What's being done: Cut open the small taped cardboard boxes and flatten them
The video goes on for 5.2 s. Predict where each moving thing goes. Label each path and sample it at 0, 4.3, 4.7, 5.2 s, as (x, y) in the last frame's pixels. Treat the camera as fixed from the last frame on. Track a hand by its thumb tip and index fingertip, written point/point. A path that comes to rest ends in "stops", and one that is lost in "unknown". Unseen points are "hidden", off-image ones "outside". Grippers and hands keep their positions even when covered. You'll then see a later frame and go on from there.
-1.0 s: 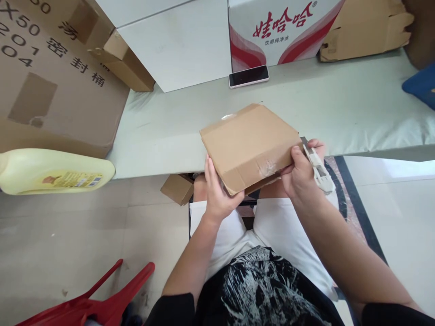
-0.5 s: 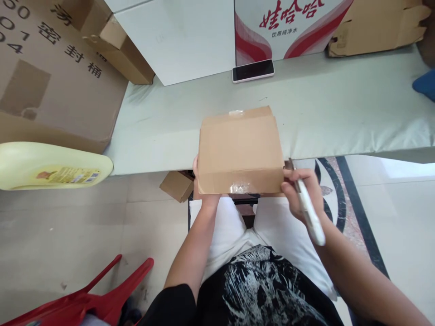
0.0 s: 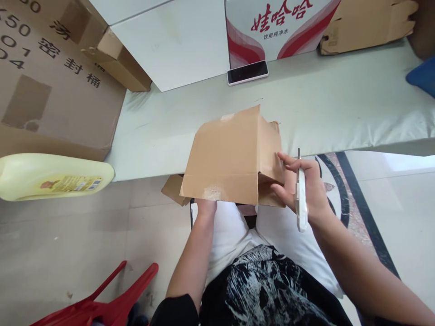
small brown cardboard box: (231, 159) outside (362, 6) (362, 6)
white utility knife: (301, 194) outside (299, 103) (233, 139)
left hand: (214, 177)/(209, 174) (228, 143)/(226, 133) (228, 145)/(226, 134) (218, 142)/(221, 133)
right hand: (270, 184)/(288, 170) outside (289, 93)/(288, 92) (235, 128)/(231, 128)

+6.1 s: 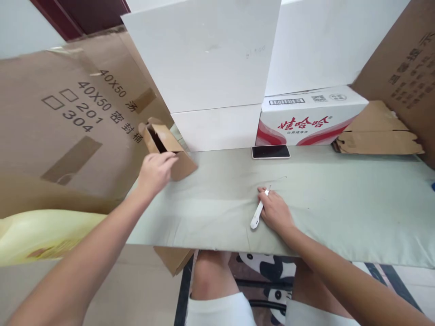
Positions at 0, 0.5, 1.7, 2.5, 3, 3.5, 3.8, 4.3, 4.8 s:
white utility knife: (258, 211) (354, 269) (333, 242) (332, 277) (316, 270) (322, 306) (310, 325) outside (363, 236)
small taped cardboard box: (167, 150) (264, 202) (279, 193) (274, 202) (248, 219) (291, 213) (293, 222) (283, 215) (285, 217)
left hand: (174, 164)/(179, 164) (280, 265)/(288, 273) unknown
right hand: (263, 202)/(256, 201) (296, 236)/(301, 231) (306, 229)/(331, 236) (301, 255)/(320, 252) (291, 253)/(301, 247) (299, 287)/(301, 290) (286, 302)/(288, 299) (357, 241)/(323, 225) (295, 211)/(298, 222)

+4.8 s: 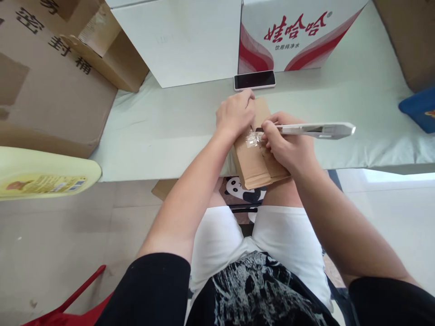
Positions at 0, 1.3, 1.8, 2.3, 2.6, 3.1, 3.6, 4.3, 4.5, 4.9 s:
white utility knife: (313, 130) (302, 135) (307, 128) (293, 153) (283, 160) (293, 129) (316, 131) (278, 130) (283, 126) (287, 127)
small taped cardboard box: (258, 147) (257, 148) (254, 143) (252, 145) (249, 145) (260, 150) (261, 147) (262, 145) stops
left hand: (248, 102)/(255, 104) (249, 100)/(251, 107) (248, 100)/(250, 105) (247, 100)/(247, 106) (246, 100)/(247, 105) (248, 100)/(252, 106) (250, 104)/(259, 100) (253, 123)/(248, 107) (245, 114)/(240, 97) (242, 109)/(242, 109)
right hand: (260, 121)/(263, 134) (264, 141)/(264, 145) (267, 142)/(274, 149) (275, 130)/(276, 130) (267, 153)/(270, 148) (267, 123)/(274, 116) (267, 125)/(279, 121) (262, 125)/(278, 115) (263, 119)/(277, 112) (269, 117)/(281, 110)

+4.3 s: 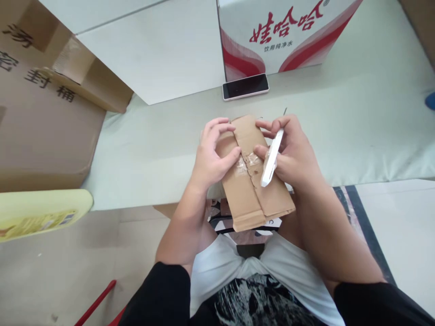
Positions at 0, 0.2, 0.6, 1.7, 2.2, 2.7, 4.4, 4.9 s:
white utility knife: (273, 156) (278, 153) (283, 154) (265, 150) hidden hidden hidden hidden
small taped cardboard box: (254, 174) (252, 171) (252, 173) hidden (217, 153) (229, 146) (242, 124) (229, 153)
left hand: (242, 148)/(235, 129) (231, 141)/(224, 119) (226, 137)/(229, 131) unknown
right hand: (252, 150)/(271, 137) (252, 146)/(269, 133) (259, 142)/(274, 131) (267, 142)/(260, 138) (270, 153)/(244, 150) (268, 142)/(260, 142) (289, 123)/(289, 118) (289, 131)/(279, 130)

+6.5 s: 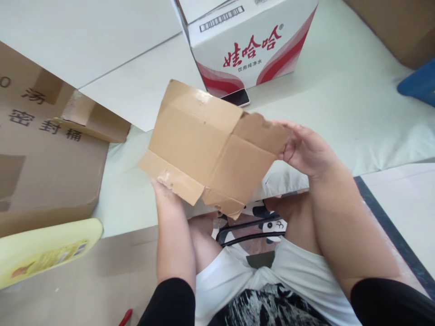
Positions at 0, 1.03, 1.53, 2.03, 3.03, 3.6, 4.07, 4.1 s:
small taped cardboard box: (214, 149) (244, 123) outside (332, 31) stops
small taped cardboard box: (94, 118) (94, 118) (94, 118) (94, 118) (96, 111) (161, 172) (188, 166) (190, 165)
left hand: (153, 157)/(170, 153) (182, 142)/(187, 140) (185, 158)/(192, 160) (185, 157)/(193, 159) (125, 179)/(133, 181) (74, 211)/(89, 198) (128, 176)/(142, 163) (129, 174)/(140, 163)
right hand: (285, 126)/(268, 128) (270, 141)/(277, 140) (400, 73)/(405, 70) (321, 88)/(326, 89) (81, 145)/(75, 141) (176, 192)/(169, 200) (231, 178)/(230, 186) (233, 175)/(232, 181)

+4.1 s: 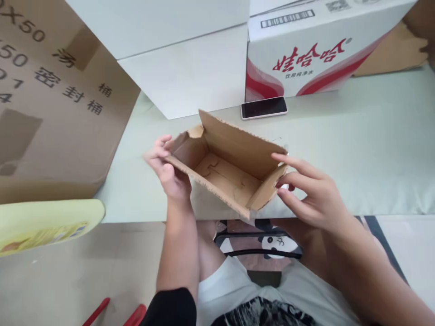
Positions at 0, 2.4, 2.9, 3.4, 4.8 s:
small taped cardboard box: (226, 165) (246, 146) (256, 149) (243, 158) (275, 165)
right hand: (279, 187)/(277, 194) (263, 196)/(265, 153) (286, 179)/(271, 148) (269, 180)/(256, 163) unknown

